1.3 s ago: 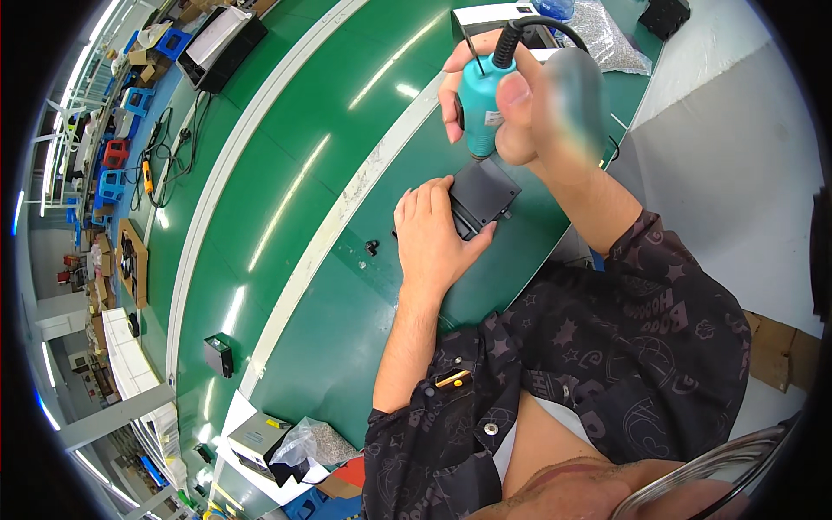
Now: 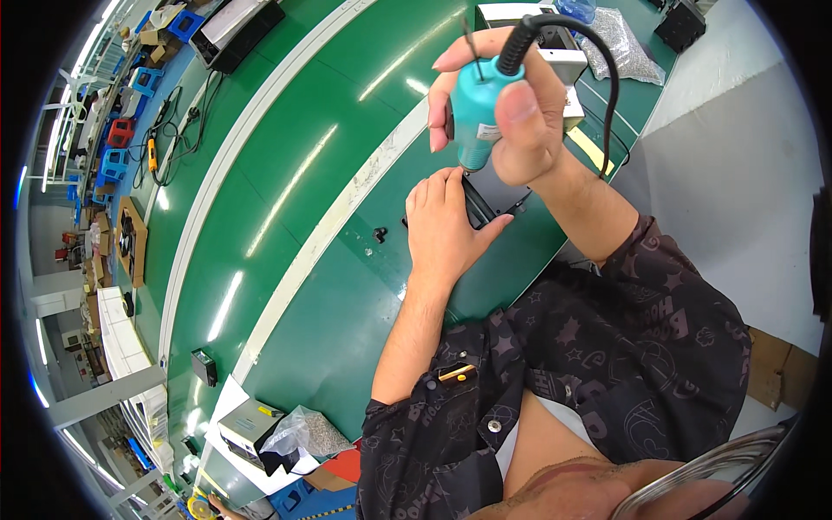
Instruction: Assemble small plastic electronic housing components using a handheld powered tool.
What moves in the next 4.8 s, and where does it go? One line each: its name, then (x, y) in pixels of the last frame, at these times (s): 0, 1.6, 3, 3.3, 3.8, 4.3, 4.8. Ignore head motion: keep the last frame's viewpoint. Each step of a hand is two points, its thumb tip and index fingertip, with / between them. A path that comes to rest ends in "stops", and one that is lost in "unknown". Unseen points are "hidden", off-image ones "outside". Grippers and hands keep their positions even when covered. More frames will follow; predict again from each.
teal electric screwdriver: (478, 114) (575, 166) (629, 62) (614, 97) (585, 154) (622, 146) (615, 82)
black plastic housing: (494, 192) (489, 172) (327, 127) stops
black plastic housing: (473, 214) (473, 214) (461, 205) (487, 188) (483, 185) (486, 188) (497, 190)
left hand: (499, 217)/(462, 173) (497, 211)/(461, 164) (461, 242)/(424, 190) (485, 223)/(448, 172) (486, 222)/(447, 169) (487, 224)/(451, 171) (494, 229)/(460, 173)
right hand: (484, 94)/(443, 62) (653, 194)/(554, 108) (684, 56)/(639, 12) (672, 68)/(602, 26) (643, 177)/(559, 110) (689, 166)/(614, 85) (672, 41)/(614, 10)

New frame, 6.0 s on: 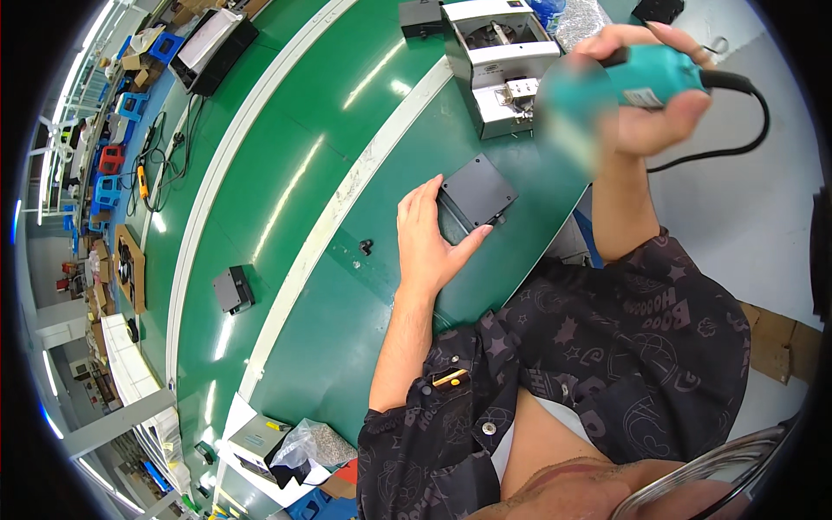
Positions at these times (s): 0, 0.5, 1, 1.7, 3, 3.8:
teal electric screwdriver: (621, 82) (532, 105) (436, 143) (588, 101) (481, 218) (624, 124)
black plastic housing: (477, 195) (473, 203) (451, 214) (464, 200) (430, 211) (284, 169)
left hand: (481, 232)/(441, 181) (480, 232)/(439, 181) (480, 232)/(442, 182) (478, 229)/(435, 181) (477, 224)/(441, 176) (284, 188)/(266, 186)
right hand: (693, 86)/(633, 10) (603, 60)/(503, 18) (475, 128)/(393, 99) (680, 111)/(599, 25) (536, 235)/(440, 193) (693, 121)/(626, 57)

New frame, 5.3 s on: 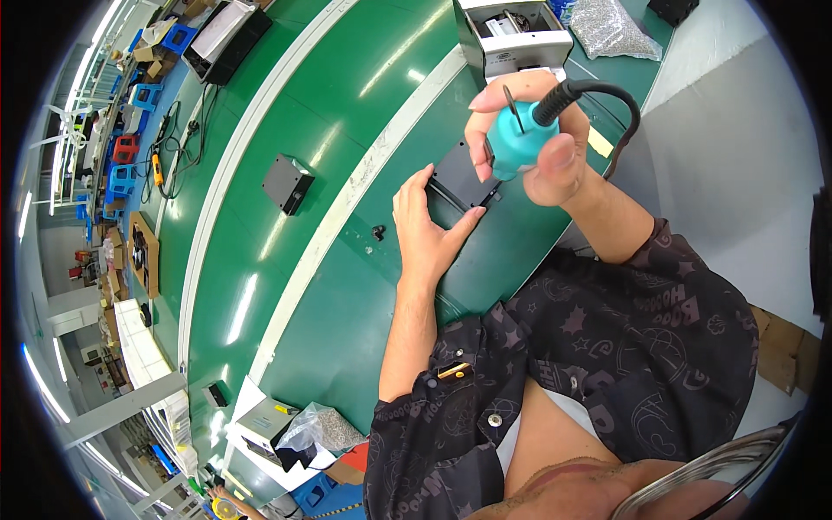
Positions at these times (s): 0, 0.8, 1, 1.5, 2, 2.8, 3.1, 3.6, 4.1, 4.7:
teal electric screwdriver: (517, 136) (592, 66) (550, 73) (561, 93) (572, 134) (522, 70) (467, 87) (599, 71) (567, 22) (477, 92)
black plastic housing: (464, 178) (478, 180) stops
black plastic housing: hidden outside outside outside outside outside outside outside (363, 89) (425, 224)
right hand: (565, 146)/(473, 86) (637, 7)/outside (616, 22)/outside (654, 37)/outside (687, 101)/(572, 27) (604, 37)/outside (497, 51)/(440, 36) (666, 72)/(601, 9) outside (546, 32)/(435, 21)

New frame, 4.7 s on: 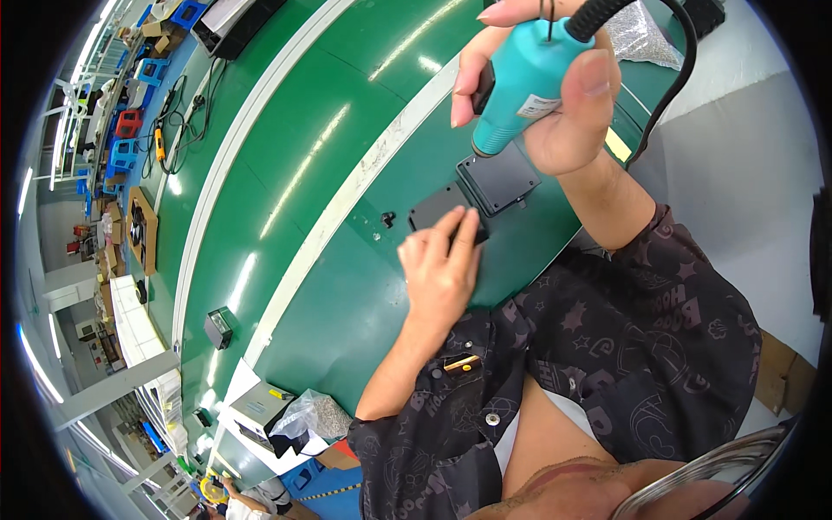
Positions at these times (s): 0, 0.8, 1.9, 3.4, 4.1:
teal electric screwdriver: (523, 86) (478, 111) (577, 122) (650, 78) (514, 134)
black plastic housing: (498, 178) (501, 184) (483, 140) (496, 136) (470, 145)
black plastic housing: (445, 214) (473, 176) stops
left hand: (470, 248)/(466, 209) (503, 219)/(457, 161) (499, 182)/(445, 136) (493, 178)/(451, 131) (493, 180)/(453, 135)
right hand: (603, 37)/(484, 7) (508, 99)/(456, 62) (682, 129)/(563, 38) (706, 43)/outside (572, 148)/(477, 87)

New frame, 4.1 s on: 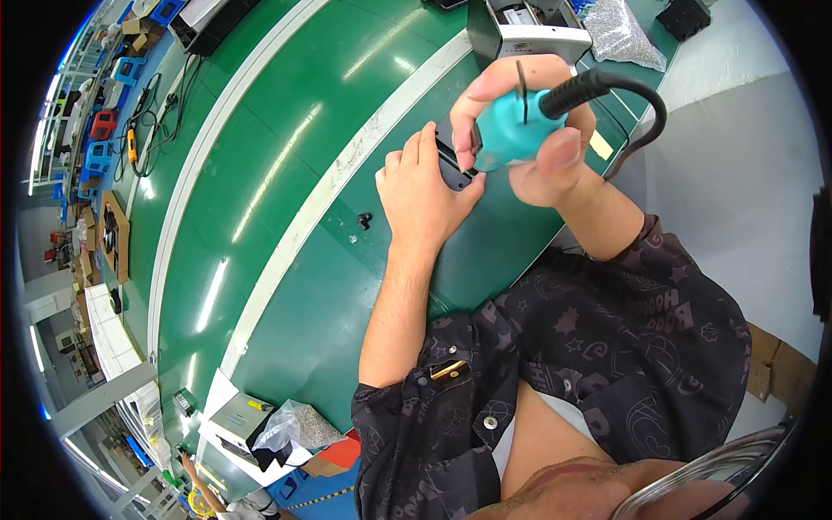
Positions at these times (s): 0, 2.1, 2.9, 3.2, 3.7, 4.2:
teal electric screwdriver: (512, 130) (577, 127) (637, 47) (575, 41) (538, 39) (521, 43)
black plastic housing: (455, 143) (298, 143) stops
black plastic housing: (450, 173) (489, 154) (522, 142) (522, 142) (501, 144) (503, 145)
black plastic housing: (446, 4) (446, 4) (390, 67) (440, 175) (462, 188) (462, 188)
left hand: (473, 180)/(431, 135) (488, 195)/(447, 139) (383, 85)/(342, 66) (434, 218)/(427, 184) (488, 198)/(444, 143) (491, 191)/(447, 140)
right hand: (577, 144)/(469, 80) (640, 144)/(538, 71) (674, 10)/outside (622, 6)/outside (567, 5)/outside (542, 27)/outside

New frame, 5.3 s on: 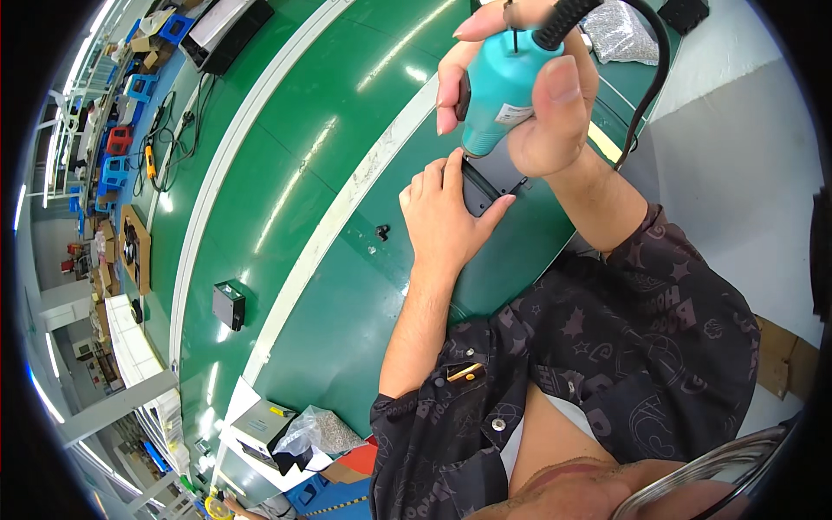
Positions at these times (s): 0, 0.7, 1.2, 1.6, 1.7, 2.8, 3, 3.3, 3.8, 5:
teal electric screwdriver: (501, 91) (455, 99) (628, 46) (619, 147) (594, 161) (624, 123) (648, 111) (674, 78) (624, 58) (670, 139)
black plastic housing: (498, 169) (500, 175) (513, 156) (502, 159) (493, 159) (342, 117) stops
small black plastic parts: (382, 231) (382, 231) (382, 231) (382, 231) (382, 231) (382, 231) (382, 231) (383, 232) (331, 308) hidden
left hand: (504, 199)/(459, 154) (502, 200)/(460, 158) (500, 199)/(456, 152) (501, 201)/(458, 152) (499, 202)/(457, 154) (358, 152)/(315, 148) (374, 230)/(359, 216) (389, 240)/(381, 228) (345, 308)/(328, 297) (350, 154)/(320, 124)
right hand: (550, 55)/(457, 26) (480, 85)/(423, 46) (667, 16)/outside (703, 143)/(597, 59) (680, 174)/(564, 82) (717, 120)/(649, 47) (718, 105)/(664, 41) (749, 83)/(700, 20) (662, 9)/outside (733, 137)/(684, 74)

